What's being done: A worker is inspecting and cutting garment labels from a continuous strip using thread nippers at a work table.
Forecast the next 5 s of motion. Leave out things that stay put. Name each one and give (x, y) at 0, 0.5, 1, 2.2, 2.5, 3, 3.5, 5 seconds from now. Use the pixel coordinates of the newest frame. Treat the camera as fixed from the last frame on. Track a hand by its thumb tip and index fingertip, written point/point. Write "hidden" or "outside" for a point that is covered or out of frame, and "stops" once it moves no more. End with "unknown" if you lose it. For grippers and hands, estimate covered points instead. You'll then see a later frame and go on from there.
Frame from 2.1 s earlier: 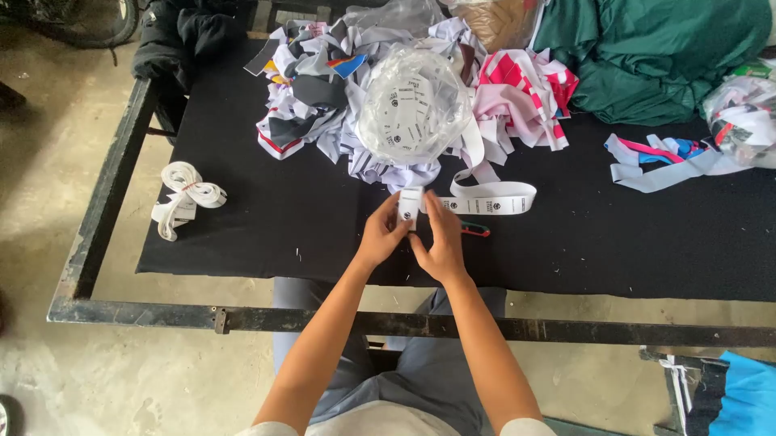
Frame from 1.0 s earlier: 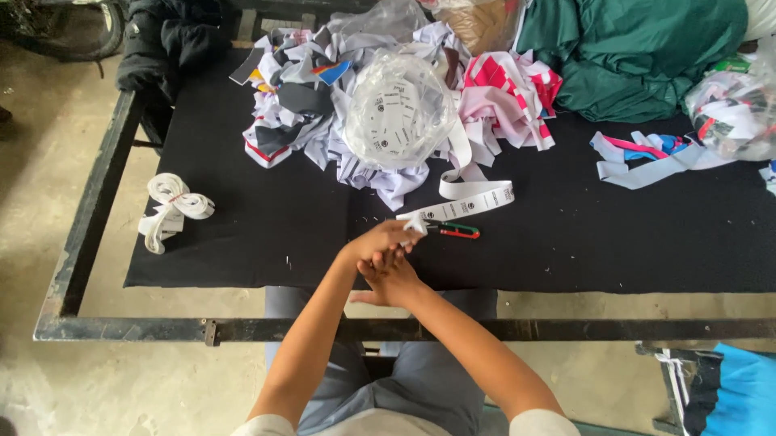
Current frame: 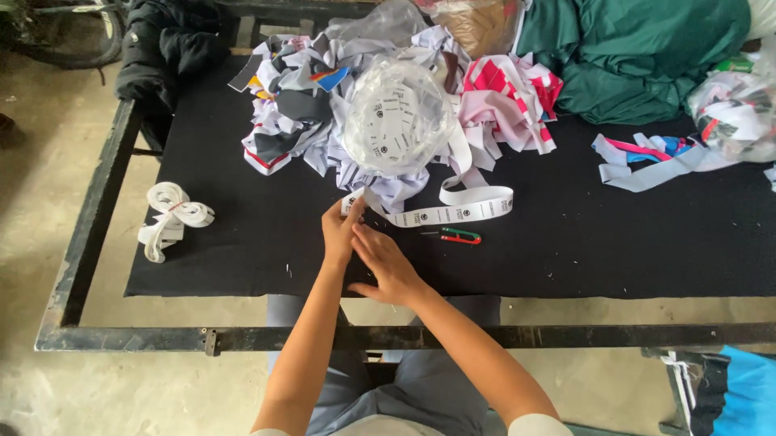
white printed label strip: (451, 214) (450, 216) (452, 216) (444, 206) (440, 214) (441, 212) (438, 214) (430, 216)
green and red thread nippers: (456, 236) (456, 236) (456, 236) (456, 236) (456, 236) (456, 236) (456, 236) (440, 234)
left hand: (360, 202)/(362, 209) (376, 210)/(375, 218) (392, 231)/(386, 238) (338, 200)/(344, 212) (320, 199)/(327, 200) (316, 200)/(323, 198) (313, 201)/(316, 194) (332, 207)/(319, 200)
right hand: (347, 286)/(347, 240) (364, 260)/(386, 211) (369, 256)/(378, 215) (481, 215)/(512, 196) (514, 219)/(541, 211) (484, 216)/(517, 206) (479, 215)/(496, 201) (438, 237)/(432, 226)

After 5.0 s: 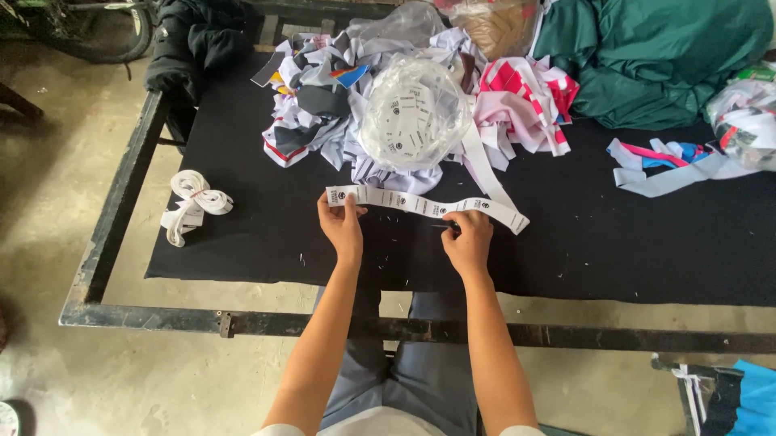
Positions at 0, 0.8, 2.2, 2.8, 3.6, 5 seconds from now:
white printed label strip: (444, 210) (462, 212) (464, 213) (462, 185) (460, 177) (468, 206)
green and red thread nippers: (452, 226) hidden (415, 238) (448, 231) (405, 245) hidden
left hand: (348, 196)/(336, 189) (378, 198)/(377, 193) (406, 220)/(406, 220) (391, 215)/(393, 215) (400, 221)/(399, 217) (363, 203)/(364, 200)
right hand: (450, 232)/(445, 221) (439, 218)/(435, 213) (412, 234)/(408, 208) (441, 221)/(459, 193) (407, 242)/(399, 208) (506, 219)/(538, 208)

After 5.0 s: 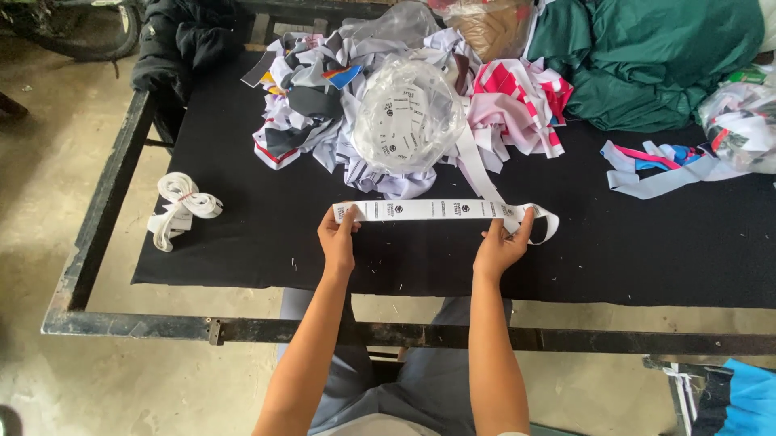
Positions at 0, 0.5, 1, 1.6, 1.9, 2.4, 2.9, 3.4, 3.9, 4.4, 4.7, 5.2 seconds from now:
white printed label strip: (461, 210) (451, 213) (451, 213) (445, 214) (431, 218) (432, 210) (430, 205) (427, 225) (413, 227) (417, 246) stops
green and red thread nippers: hidden hidden (442, 228) (445, 229) (443, 223) (428, 224) (412, 225) (428, 224) (424, 218) (410, 229) stops
left hand: (353, 208)/(355, 205) (370, 211)/(368, 210) (387, 219)/(384, 217) (382, 219)/(385, 215) (388, 222)/(389, 223) (395, 227)/(398, 228) stops
right hand: (498, 222)/(531, 210) (459, 221)/(462, 208) (438, 223)/(439, 216) (440, 222)/(447, 211) (436, 229)/(450, 208) (448, 218)/(446, 202) (411, 229)/(417, 217) (418, 222)/(426, 211) (422, 223)/(421, 216) (410, 230)/(410, 224) stops

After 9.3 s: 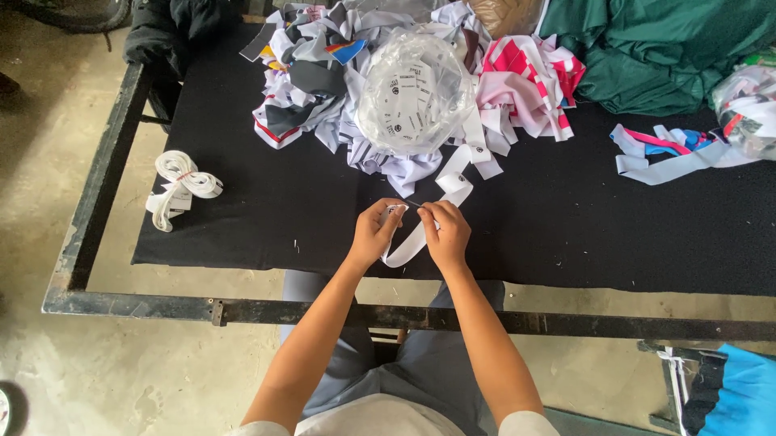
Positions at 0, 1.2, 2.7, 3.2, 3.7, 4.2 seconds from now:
white printed label strip: (422, 233) (430, 221) (445, 196) stops
green and red thread nippers: (418, 207) (426, 226) (490, 204) (407, 234) (400, 239) (401, 230)
left hand: (402, 209)/(407, 210) (380, 194)/(380, 184) (369, 194)/(360, 179) (379, 196)/(367, 185) (382, 197)/(370, 188) (396, 210)/(388, 190)
right hand: (420, 208)/(422, 210) (411, 226)/(411, 217) (484, 195)/(480, 190) (398, 229)/(392, 200) (392, 233)/(382, 206) (397, 228)/(389, 200)

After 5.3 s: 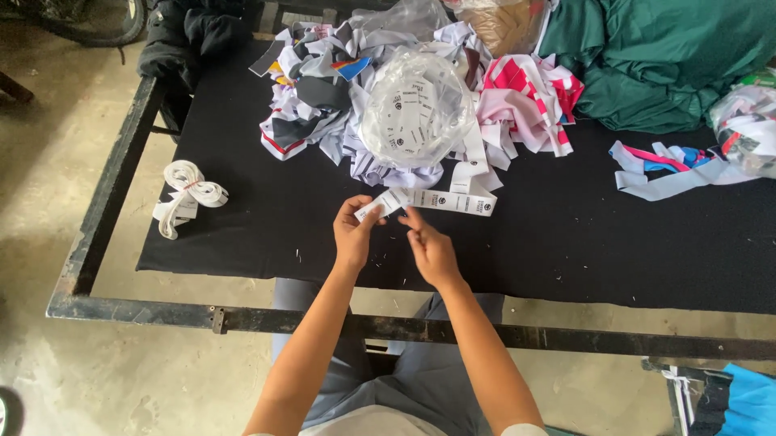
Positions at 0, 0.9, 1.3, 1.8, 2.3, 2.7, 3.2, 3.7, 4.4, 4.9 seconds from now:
white printed label strip: (441, 200) (439, 199) (436, 202) (435, 204) (437, 206) (428, 197) (427, 208) (427, 208) stops
green and red thread nippers: hidden (424, 240) (439, 235) (458, 229) (476, 224) (457, 226) (430, 233) (429, 229) (438, 224) (429, 220)
left hand: (378, 208)/(371, 199) (408, 229)/(401, 207) (407, 231)/(401, 209) (409, 237)/(408, 211) (399, 245)/(413, 232) (401, 226)/(406, 216) (402, 225)/(397, 204) (404, 225)/(398, 205) (401, 219)/(397, 204) (401, 226)/(398, 206)
right hand: (411, 233)/(408, 204) (414, 233)/(400, 221) (420, 229)/(407, 214) (430, 223)/(423, 205) (464, 213)/(461, 196) (443, 217)/(442, 204) (401, 239)/(402, 238) (410, 236)/(412, 225) (429, 222)/(433, 201) (424, 224)/(425, 205)

